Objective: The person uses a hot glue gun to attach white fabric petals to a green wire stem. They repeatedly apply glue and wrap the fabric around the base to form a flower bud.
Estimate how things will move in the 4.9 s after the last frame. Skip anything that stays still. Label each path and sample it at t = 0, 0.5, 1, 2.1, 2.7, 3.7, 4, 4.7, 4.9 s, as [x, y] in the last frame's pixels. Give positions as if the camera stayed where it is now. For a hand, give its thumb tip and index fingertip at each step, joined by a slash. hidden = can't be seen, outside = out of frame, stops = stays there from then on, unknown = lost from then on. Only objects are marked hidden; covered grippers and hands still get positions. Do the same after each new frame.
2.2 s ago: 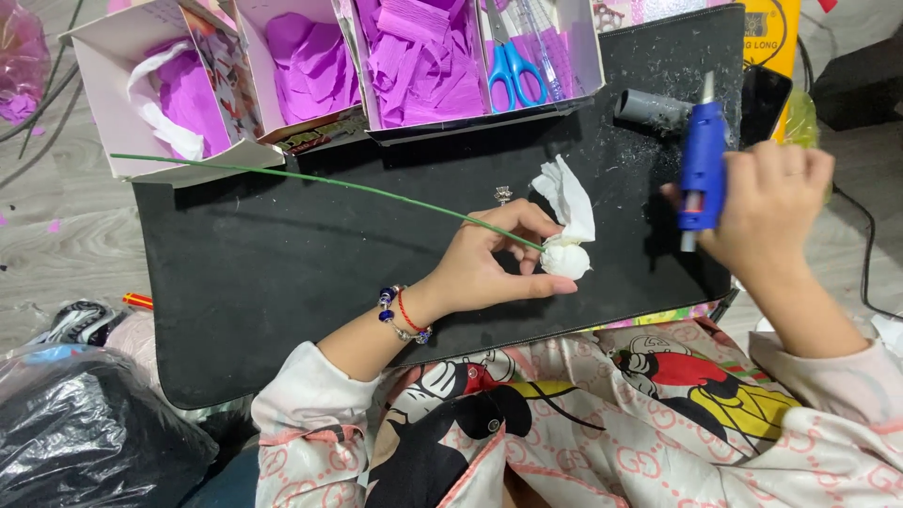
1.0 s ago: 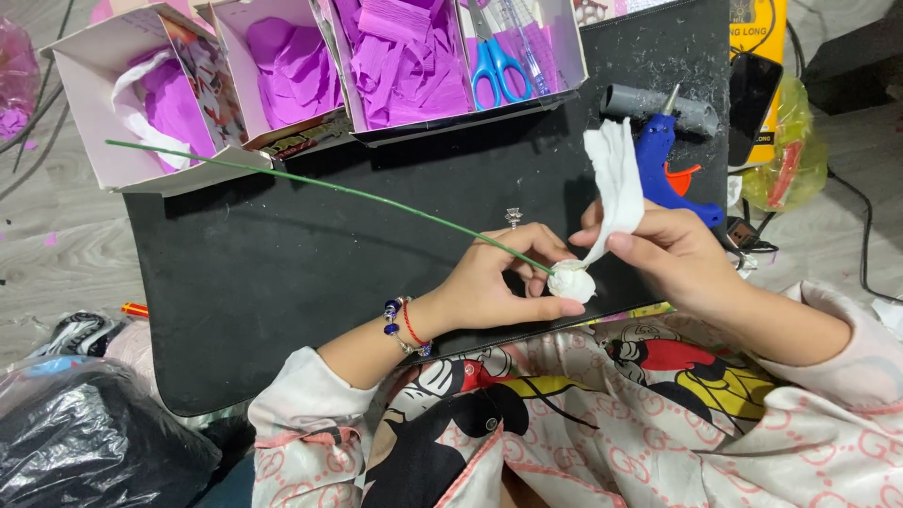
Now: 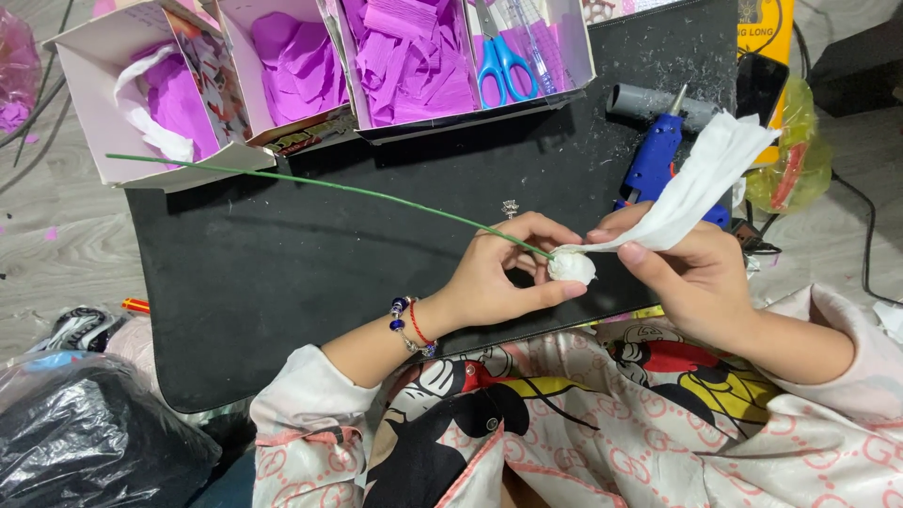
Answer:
white fabric bud on green wire stem: [570, 265] [568, 263] [562, 255] [546, 256] [451, 174] [443, 203] [446, 188] [443, 192] [428, 173]
left hand: [578, 289]/[575, 248] [576, 286]/[574, 246] [573, 277]/[570, 239] [566, 273]/[561, 231] [477, 178]/[451, 146] [481, 204]/[446, 182] [479, 201]/[449, 157] [478, 198]/[457, 165] [458, 177]/[443, 147]
right hand: [624, 245]/[598, 245] [623, 259]/[595, 252] [626, 278]/[601, 260] [573, 300]/[572, 287] [490, 187]/[471, 176] [494, 204]/[459, 192] [488, 124]/[461, 129] [515, 232]/[487, 171] [527, 233]/[497, 202]

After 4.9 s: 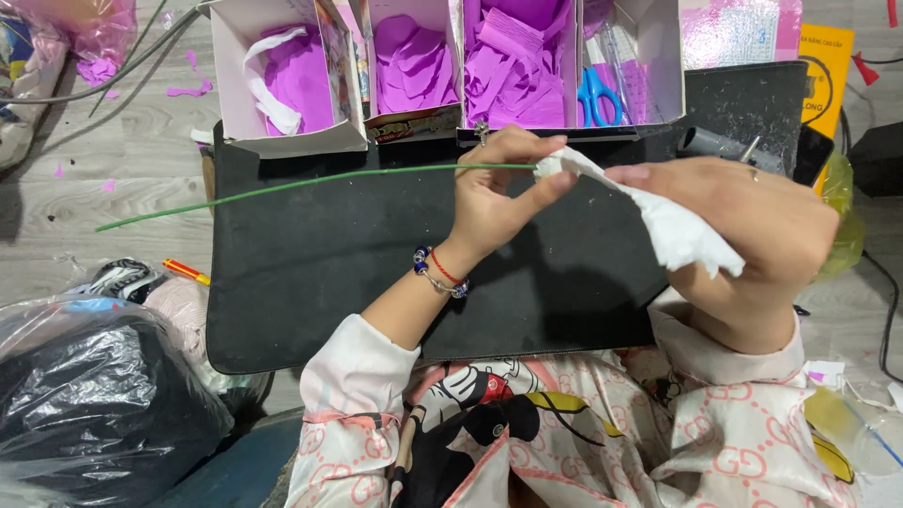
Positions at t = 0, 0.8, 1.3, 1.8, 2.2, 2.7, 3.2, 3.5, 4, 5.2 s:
white fabric bud on green wire stem: [556, 165] [571, 180] [559, 171] [564, 179] [555, 174] [550, 174] [542, 146] [545, 147] [555, 160] [551, 162]
left hand: [568, 177]/[562, 148] [579, 190]/[583, 155] [576, 183]/[574, 149] [579, 195]/[569, 161] [573, 185]/[566, 153] [570, 182]/[562, 151] [556, 151]/[549, 128] [555, 154]/[548, 127] [566, 168]/[564, 140] [562, 171]/[558, 143]
right hand: [664, 220]/[632, 194] [635, 228]/[607, 120] [584, 164]/[572, 151] [587, 146]/[582, 149] [579, 160]/[585, 160] [576, 168]/[576, 170] [743, 235]/[732, 221] [894, 269]/[849, 248] [729, 182]/[684, 147] [802, 128]/[649, 83]

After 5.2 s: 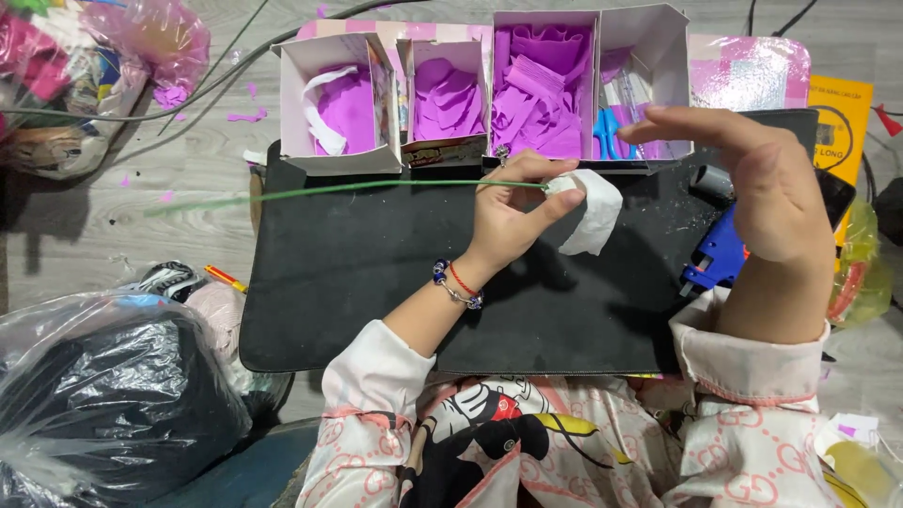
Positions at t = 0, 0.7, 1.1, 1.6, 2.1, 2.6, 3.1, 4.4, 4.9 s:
white fabric bud on green wire stem: [564, 185] [581, 208] [592, 203] [596, 201] [595, 196] [594, 201] [622, 189] stops
left hand: [574, 193]/[572, 169] [594, 217]/[590, 189] [604, 230]/[575, 179] [602, 223]/[577, 195] [602, 220]/[576, 174] [606, 221]/[574, 179] [598, 227]/[580, 221] [262, 172]/[257, 196] [217, 242]/[149, 216]
right hand: [765, 154]/[648, 118] [713, 150]/[623, 122] [622, 202]/[598, 164] [611, 215]/[593, 190] [614, 210]/[587, 197] [823, 103]/[681, 74] [880, 50]/[701, 44] [694, 161]/[626, 119] [629, 198]/[651, 180]

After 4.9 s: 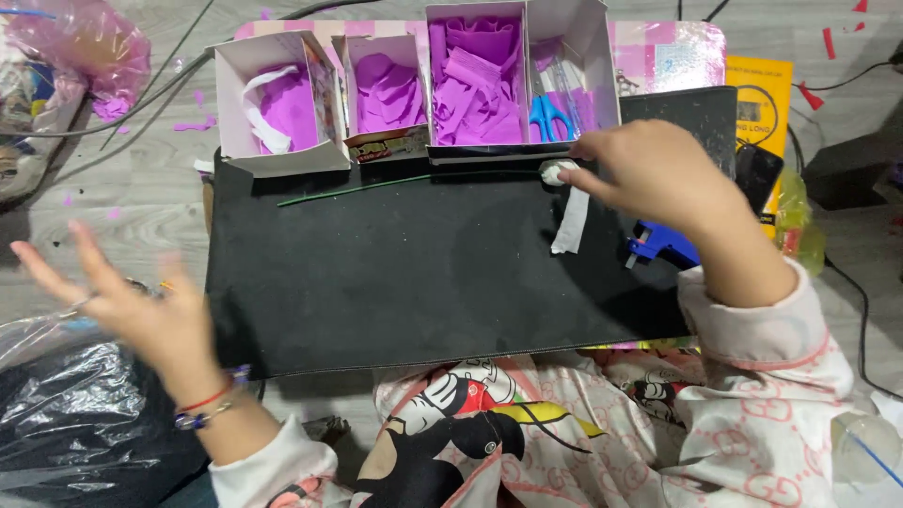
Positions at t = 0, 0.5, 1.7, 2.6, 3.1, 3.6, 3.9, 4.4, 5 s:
blue hot glue gun: [660, 240] [660, 240] [660, 240] [664, 211] [692, 190] [737, 184] [767, 181] [741, 248] [692, 256]
white fabric bud on green wire stem: [557, 172] [546, 174] [541, 208] [564, 219] [565, 225] [568, 225] [568, 226] [572, 232] [575, 240]
left hand: [156, 247]/[75, 221] [506, 323]/[514, 289] [550, 231]/[546, 191] [557, 225]/[568, 207] [558, 232]/[571, 213] [562, 232]/[574, 213] [562, 232]/[574, 213] [562, 237]/[578, 217] [566, 249]/[581, 221]
right hand: [561, 176]/[582, 158] [563, 182]/[563, 168] [533, 225]/[552, 200] [677, 257]/[698, 228] [679, 212]/[709, 207] [713, 219]/[721, 197] [743, 220]/[749, 196] [742, 282]/[694, 250] [695, 284]/[659, 264]

